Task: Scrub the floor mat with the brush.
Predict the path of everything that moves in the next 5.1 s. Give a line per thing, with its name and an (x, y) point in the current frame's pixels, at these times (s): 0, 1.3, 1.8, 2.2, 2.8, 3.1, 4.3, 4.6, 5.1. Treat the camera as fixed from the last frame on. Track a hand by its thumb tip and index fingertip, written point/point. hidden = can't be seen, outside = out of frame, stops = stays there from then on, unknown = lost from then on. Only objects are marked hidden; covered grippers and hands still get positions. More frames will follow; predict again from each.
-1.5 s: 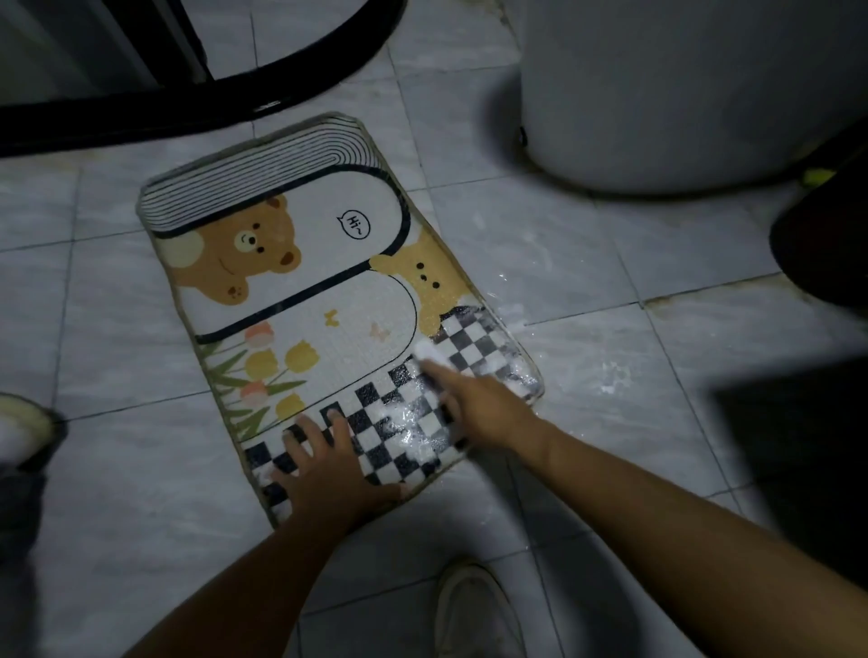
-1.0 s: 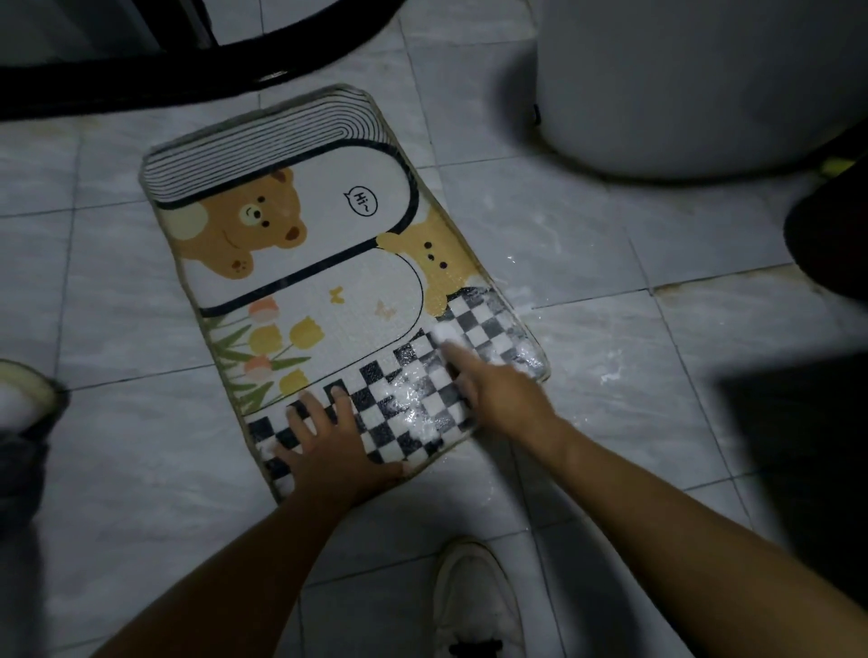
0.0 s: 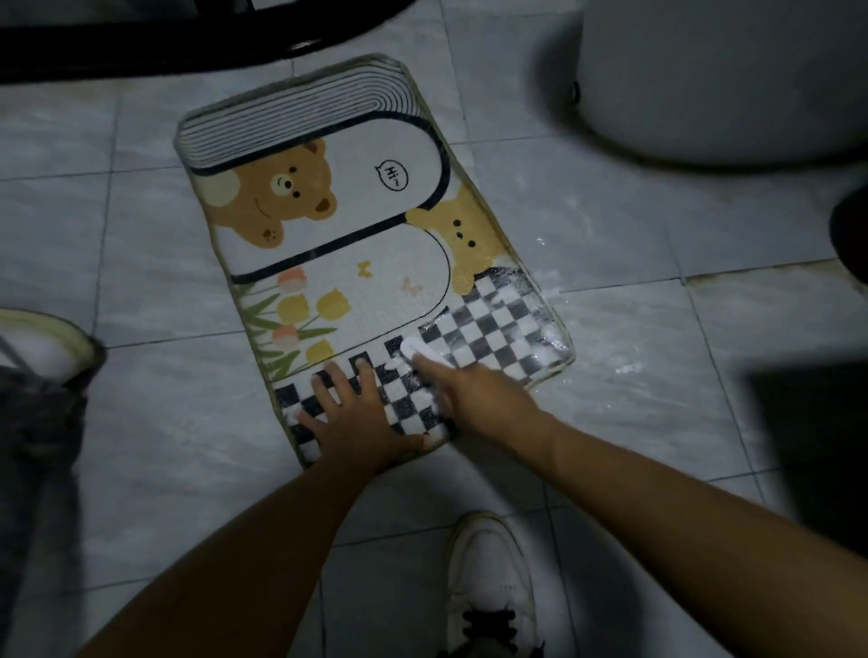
white scrub brush: (422, 357) (469, 370) (458, 429) (490, 412) (507, 381) (552, 358) (540, 362) (521, 384) (510, 398)
left hand: (434, 436)/(358, 357) (422, 447)/(357, 375) (421, 501)/(405, 452) (431, 485)/(417, 442) (440, 484)/(427, 441) (439, 488)/(426, 444) (422, 477)/(424, 437) (421, 480)/(422, 437) (415, 482)/(419, 440)
right hand: (437, 388)/(413, 349) (476, 402)/(464, 363) (474, 454)/(455, 416) (510, 439)/(490, 401) (515, 408)/(495, 382) (551, 385)/(541, 356) (541, 375)/(534, 352) (530, 409)/(520, 373) (512, 438)/(503, 398)

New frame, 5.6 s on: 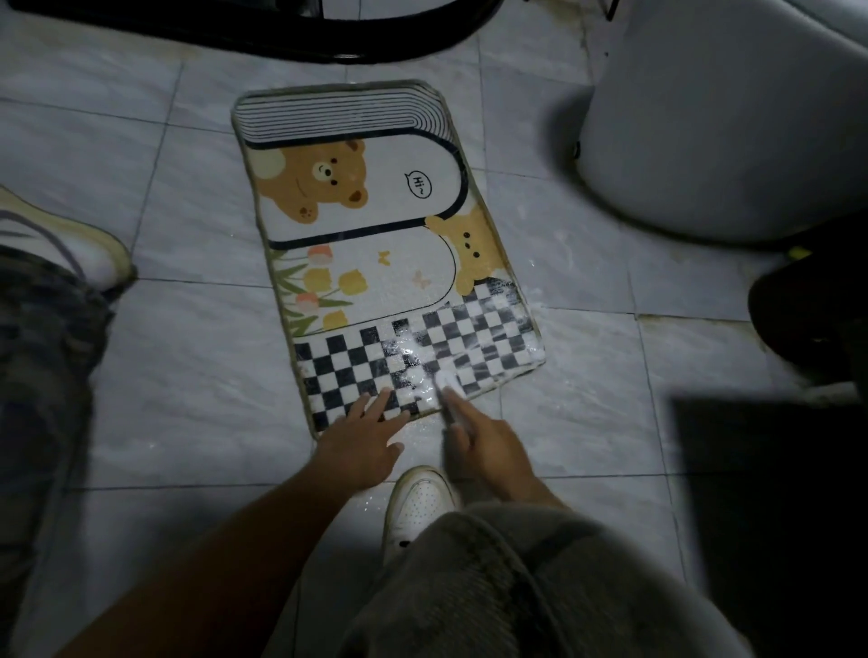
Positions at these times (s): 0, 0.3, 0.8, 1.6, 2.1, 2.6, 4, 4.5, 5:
white scrub brush: (448, 388) (453, 343) (404, 334) (449, 330) (402, 350) (436, 360) (446, 381) (403, 392) (440, 388)
left hand: (407, 437)/(410, 403) (387, 411)/(378, 371) (390, 413)/(378, 373) (370, 447)/(360, 413) (378, 443)/(366, 409) (369, 444)/(365, 407) (378, 437)/(368, 403) (376, 437)/(368, 403) (370, 449)/(370, 420)
right hand: (455, 410)/(448, 386) (443, 372)/(443, 344) (408, 359)/(399, 344) (444, 358)/(448, 330) (408, 378)/(395, 349) (440, 390)/(430, 355) (440, 416)/(442, 377) (407, 424)/(404, 385) (447, 415)/(441, 382)

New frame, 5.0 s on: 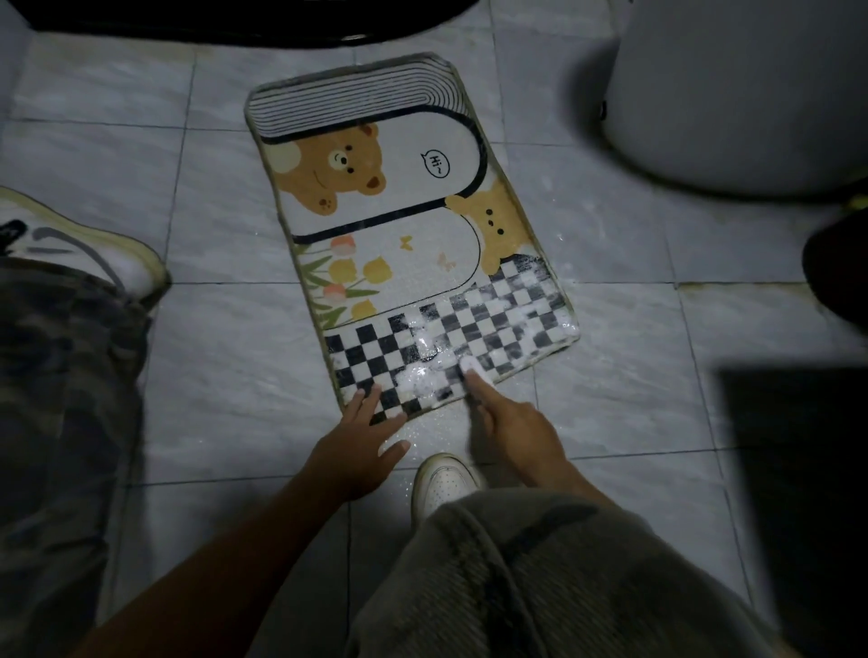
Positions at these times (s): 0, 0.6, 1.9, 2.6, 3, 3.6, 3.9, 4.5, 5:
white scrub brush: (472, 372) (425, 394) (445, 318) (439, 309) (445, 308) (542, 260) (545, 266) (520, 271) (557, 293)
left hand: (406, 436)/(404, 407) (403, 439)/(403, 409) (374, 391)/(368, 360) (374, 416)/(367, 360) (372, 425)/(367, 364) (377, 428)/(370, 339) (376, 414)/(376, 332) stops
right hand: (481, 399)/(473, 365) (433, 421)/(421, 388) (449, 352)/(439, 313) (457, 347)/(436, 303) (453, 331)/(439, 301) (534, 276)/(527, 258) (543, 277)/(537, 264) (526, 292)/(516, 267) (536, 313)/(535, 308)

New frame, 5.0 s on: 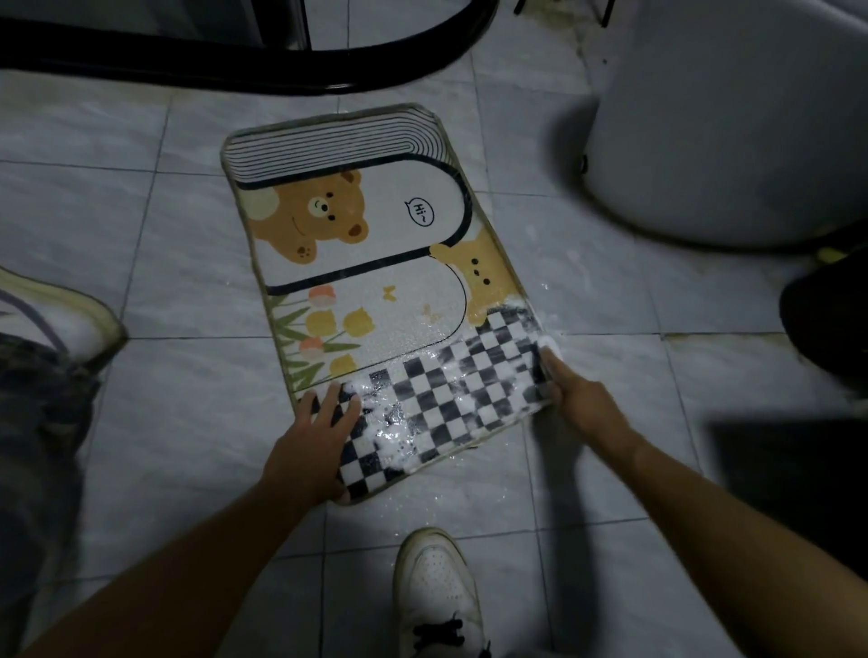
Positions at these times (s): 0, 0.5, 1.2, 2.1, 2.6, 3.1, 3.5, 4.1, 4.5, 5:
white scrub brush: (548, 351) (495, 394) (472, 410) (432, 454) (375, 486) (330, 493) (318, 476) (336, 463) (323, 445) (354, 464)
left hand: (355, 489)/(358, 389) (354, 493)/(355, 387) (353, 495)/(356, 390) (349, 565)/(344, 507) (369, 563)/(347, 496) (360, 556)/(347, 500) (359, 560)/(348, 509) (355, 557)/(348, 492) (343, 558)/(349, 495) (346, 557)/(352, 489)
right hand: (527, 373)/(525, 366) (503, 419)/(490, 395) (477, 449)/(469, 413) (439, 478)/(427, 440) (389, 524)/(370, 485) (345, 519)/(321, 481) (331, 502)/(308, 467) (364, 481)/(333, 455) (353, 463)/(313, 441) (389, 481)/(348, 461)

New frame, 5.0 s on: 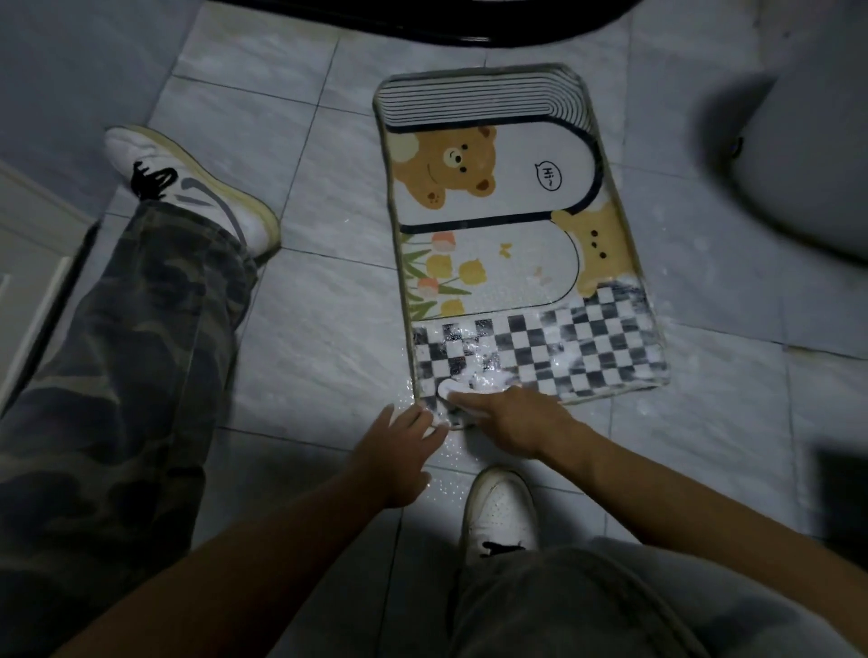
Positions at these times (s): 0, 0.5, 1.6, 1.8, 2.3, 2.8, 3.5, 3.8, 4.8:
white scrub brush: (454, 392) (459, 368) (579, 332) (489, 337) (525, 342) (595, 357) (489, 396) (564, 387) (503, 367)
right hand: (484, 414)/(450, 389) (487, 398)/(460, 360) (574, 360)/(577, 326) (492, 370)/(484, 335) (531, 365)/(521, 338) (592, 385)/(589, 354) (495, 425)/(481, 395) (558, 419)/(558, 382) (515, 403)/(503, 364)

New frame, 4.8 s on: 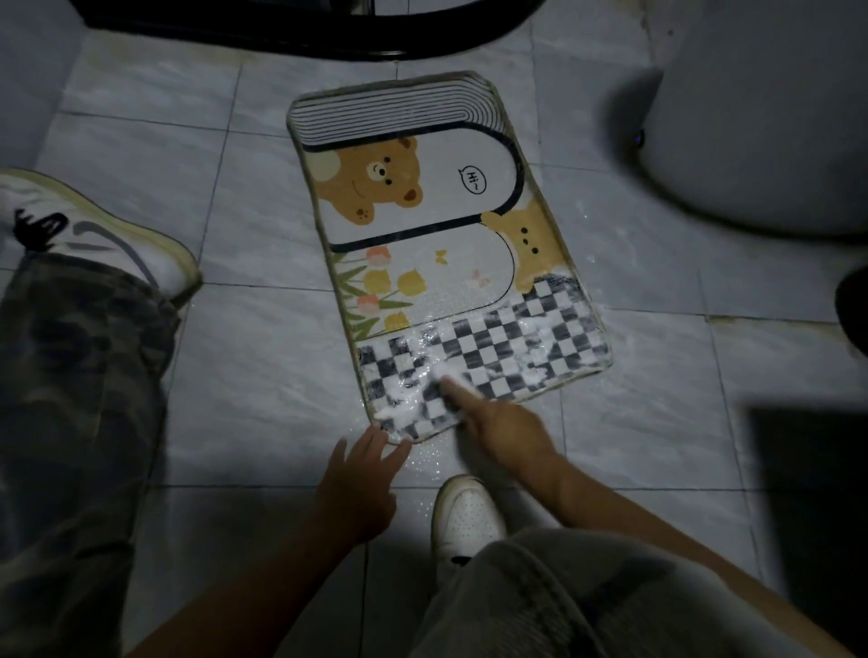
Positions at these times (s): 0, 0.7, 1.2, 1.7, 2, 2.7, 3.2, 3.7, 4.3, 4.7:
white scrub brush: (448, 376) (408, 367) (387, 348) (393, 340) (400, 357) (420, 345) (432, 348) (505, 311) (502, 315) (438, 331)
left hand: (398, 486)/(406, 428) (395, 485)/(409, 429) (402, 486)/(412, 434) (396, 485)/(410, 431) (397, 486)/(410, 428) (396, 486)/(408, 430) (400, 480)/(410, 426) (406, 470)/(414, 424) (422, 426)/(417, 383) (427, 420)/(420, 371)
right hand: (465, 410)/(448, 372) (434, 402)/(404, 363) (400, 382)/(380, 342) (410, 376)/(387, 336) (425, 398)/(395, 354) (436, 366)/(425, 342) (449, 379)/(431, 345) (513, 335)/(499, 307) (518, 338)/(501, 311) (460, 356)/(441, 324)

